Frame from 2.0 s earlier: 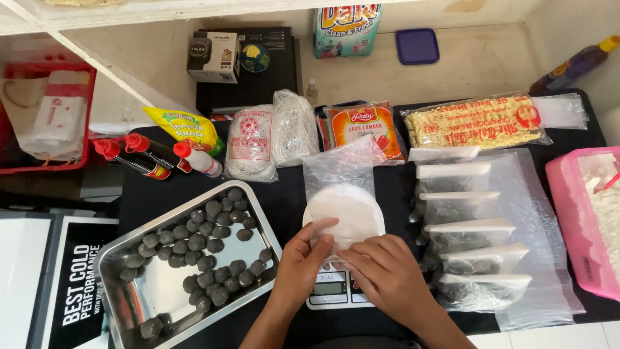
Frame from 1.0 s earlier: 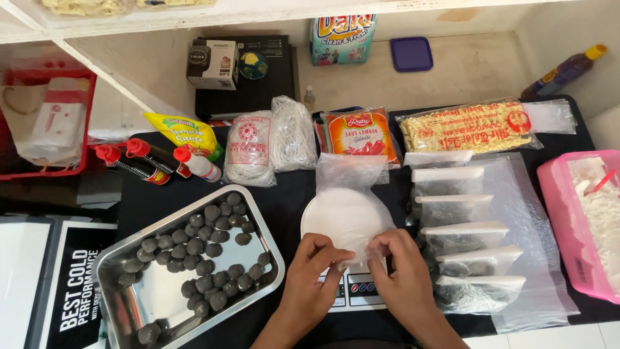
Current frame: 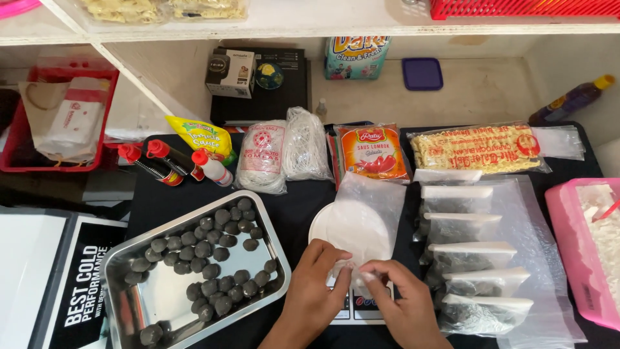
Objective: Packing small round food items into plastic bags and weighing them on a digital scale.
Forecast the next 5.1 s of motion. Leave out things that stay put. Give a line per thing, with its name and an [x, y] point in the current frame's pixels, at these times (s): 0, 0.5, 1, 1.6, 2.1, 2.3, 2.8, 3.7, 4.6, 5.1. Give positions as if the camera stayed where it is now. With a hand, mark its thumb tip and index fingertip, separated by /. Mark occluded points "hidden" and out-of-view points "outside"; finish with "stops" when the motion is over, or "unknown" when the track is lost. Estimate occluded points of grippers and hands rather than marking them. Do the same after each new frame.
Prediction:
clear plastic bag: [364, 228] [356, 234] [353, 261] [353, 235] [361, 223] [353, 225] [352, 255] [353, 237] [348, 237] [347, 276]
left hand: [346, 267]/[349, 255] [343, 263]/[345, 265] [336, 274]/[343, 281] [339, 264]/[335, 246] [342, 251]/[332, 263] [329, 249]/[326, 245] [342, 282]/[340, 290] [331, 252]/[322, 245] [331, 243]/[326, 238] [340, 268]/[342, 275]
right hand: [367, 276]/[361, 273] [369, 267]/[358, 268] [390, 264]/[396, 282] [367, 273]/[370, 263] [394, 253]/[400, 254] [347, 271]/[348, 267] [379, 274]/[365, 276] [377, 261]/[378, 250] [360, 266]/[357, 260] [366, 283]/[361, 290]

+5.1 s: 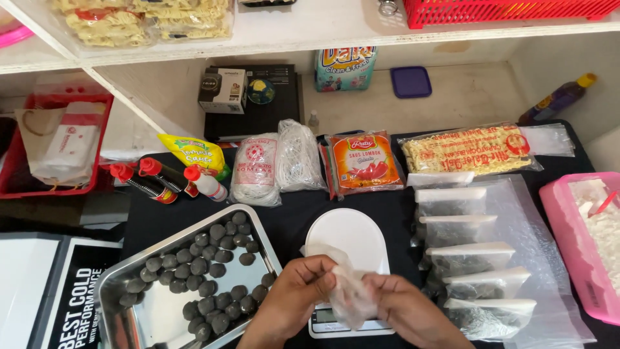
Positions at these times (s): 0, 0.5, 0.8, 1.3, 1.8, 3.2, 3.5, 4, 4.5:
clear plastic bag: [346, 284] [351, 275] [346, 256] [345, 258] [351, 259] [357, 257] [351, 260] [349, 256] [341, 258]
left hand: [338, 276]/[340, 283] [328, 278]/[329, 296] [333, 260]/[325, 268] [346, 263]/[336, 253] [330, 256]/[327, 256] [336, 279]/[340, 255] [325, 269]/[335, 251] [361, 290]/[337, 280] [348, 291]/[328, 288]
right hand: [366, 291]/[361, 298] [386, 274]/[378, 277] [362, 281]/[364, 272] [365, 274]/[369, 265] [366, 281]/[383, 279] [374, 270]/[369, 249] [361, 266]/[363, 243] [376, 242]/[361, 226] [366, 242]/[359, 233]

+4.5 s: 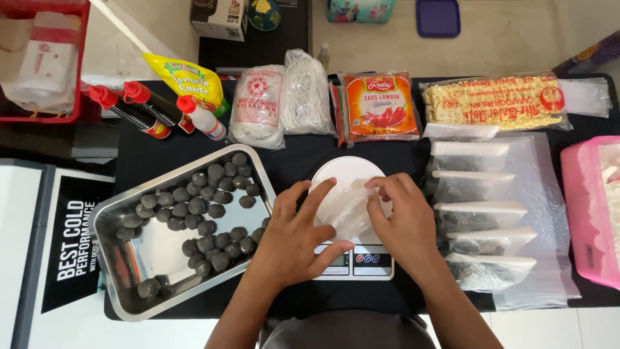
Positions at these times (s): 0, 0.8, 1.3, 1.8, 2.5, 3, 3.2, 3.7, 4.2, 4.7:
dark round food ball: [215, 172] [215, 172] [215, 172] [215, 172] [215, 172] [215, 172] [216, 172] [218, 173] [220, 174] [243, 176]
left hand: [352, 243]/[330, 238] [348, 225]/[338, 207] [345, 223]/[335, 194] [346, 220]/[333, 206] [351, 217]/[344, 182] [286, 188]/[282, 176] [224, 177]/[213, 167] [217, 177]/[203, 169] [225, 184]/[196, 166] [249, 187]/[233, 180]
right hand: [373, 196]/[367, 185] [369, 204]/[353, 192] [338, 228]/[354, 180] [336, 227]/[358, 180] [337, 222]/[364, 176] [334, 223]/[364, 178] [336, 224]/[361, 181] [334, 227]/[358, 186] [335, 228]/[359, 184] [332, 226]/[357, 179]

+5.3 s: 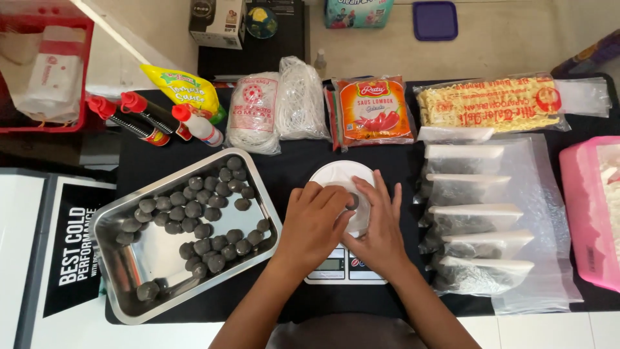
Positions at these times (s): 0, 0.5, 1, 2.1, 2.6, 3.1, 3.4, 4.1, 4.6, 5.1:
dark round food ball: [242, 204] [242, 204] [242, 204] [237, 204] [245, 190] [308, 197] [342, 200] [338, 200] stops
left hand: [352, 211]/[352, 203] [343, 208]/[343, 197] [332, 203]/[329, 191] [245, 201]/[233, 198] [253, 197]/[242, 181] [356, 213]/[355, 197] [358, 209]/[354, 189] [353, 206]/[349, 195] [354, 220]/[341, 227] [350, 211]/[346, 198]

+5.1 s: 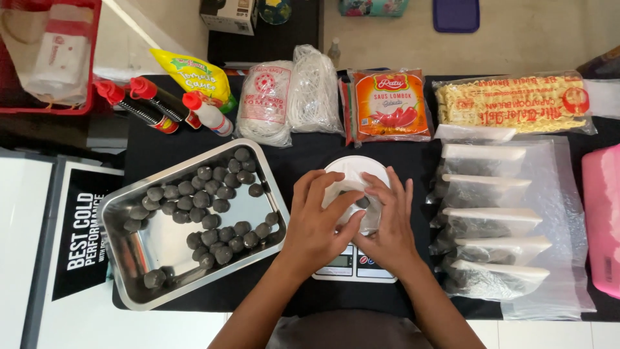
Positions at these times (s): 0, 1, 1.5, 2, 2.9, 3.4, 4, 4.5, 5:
dark round food ball: [245, 177] [239, 184] [233, 182] [346, 205] [347, 207] stops
left hand: [363, 209]/[359, 196] [247, 181]/[233, 179] [250, 173]/[235, 170] [351, 212]/[336, 199] [352, 211]/[346, 197] [346, 209]/[342, 196] [237, 178]/[224, 168] [235, 185]/[221, 174] [232, 178]/[219, 165]

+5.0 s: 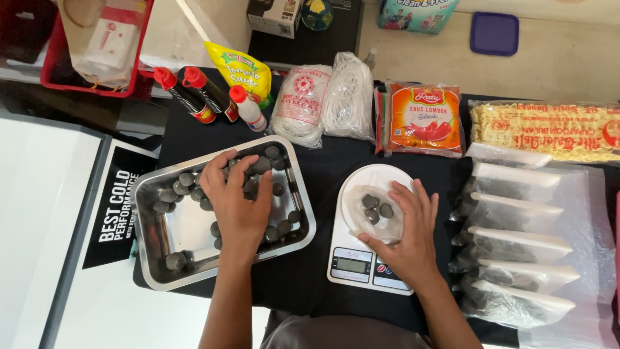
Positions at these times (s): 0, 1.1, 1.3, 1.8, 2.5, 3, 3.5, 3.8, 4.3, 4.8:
clear plastic bag: [375, 213] [379, 214] [378, 215] [390, 217] [383, 216] stops
dark round food ball: [262, 165] [388, 223] [389, 224] [387, 225] [385, 227] [385, 227] [385, 227] [385, 227] [385, 227] hidden
dark round food ball: [276, 233] [276, 233] [276, 233] [276, 233] [276, 233] [273, 233] [271, 233] [270, 226] [302, 204] [387, 222]
left hand: [265, 172]/[255, 158] [387, 228]/[383, 218] [385, 221]/[380, 204] [377, 223]/[390, 205] [379, 220]/[379, 195] [284, 193]/[280, 180] [275, 238]/[274, 224] [270, 227]/[269, 222] [305, 209]/[301, 194] [388, 231]/[390, 211]
right hand: [356, 237]/[389, 193] [366, 231]/[388, 195] [360, 233]/[388, 196] [370, 235]/[401, 206] [362, 238]/[402, 201] [361, 240]/[402, 199] [361, 242]/[398, 206] [361, 243]/[398, 206] [360, 240]/[400, 201] [361, 239]/[397, 201]

